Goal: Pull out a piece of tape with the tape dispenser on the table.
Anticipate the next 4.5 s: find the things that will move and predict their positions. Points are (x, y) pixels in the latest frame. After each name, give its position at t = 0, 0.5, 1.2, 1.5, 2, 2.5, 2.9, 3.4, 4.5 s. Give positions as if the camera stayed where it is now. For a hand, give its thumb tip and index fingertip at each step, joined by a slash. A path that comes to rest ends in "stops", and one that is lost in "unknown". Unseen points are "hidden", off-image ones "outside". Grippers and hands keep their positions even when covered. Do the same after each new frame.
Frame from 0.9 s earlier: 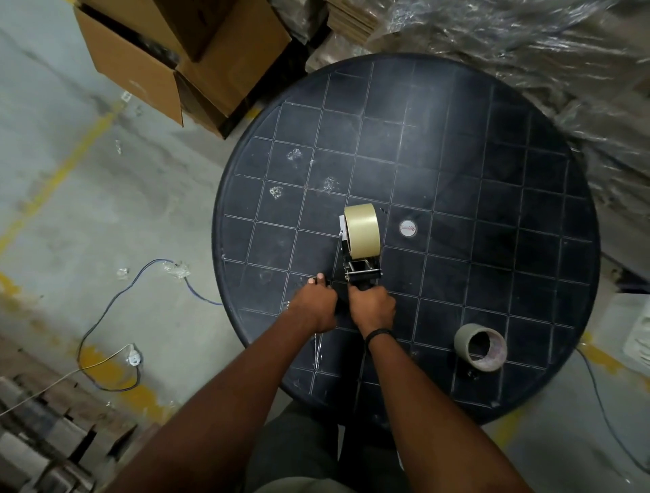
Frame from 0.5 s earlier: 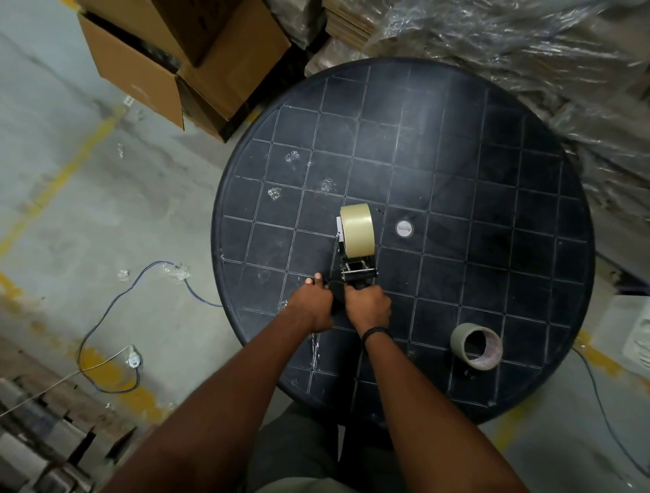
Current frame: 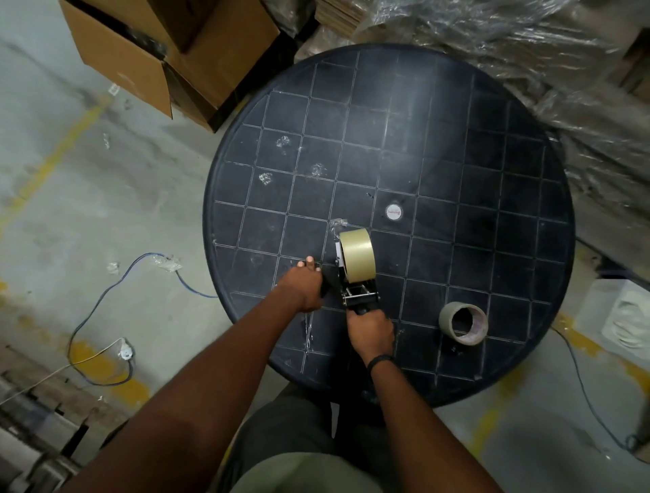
tape dispenser with tape roll: (359, 273) (361, 282) (375, 352) (382, 390) (390, 437) (398, 459) (395, 458) (421, 476) (393, 287)
left hand: (315, 299)/(316, 265) (314, 304)/(315, 264) (327, 327)/(341, 283) (335, 349)/(343, 303) (361, 391)/(361, 353) (374, 406)/(368, 358) (376, 406)/(368, 359) (369, 400)/(366, 355) (359, 331)/(359, 297)
right hand: (349, 310)/(357, 323) (352, 321)/(363, 332) (366, 392)/(374, 400) (377, 430)/(380, 443) (387, 475)/(392, 490) outside outside outside (381, 337)/(407, 334)

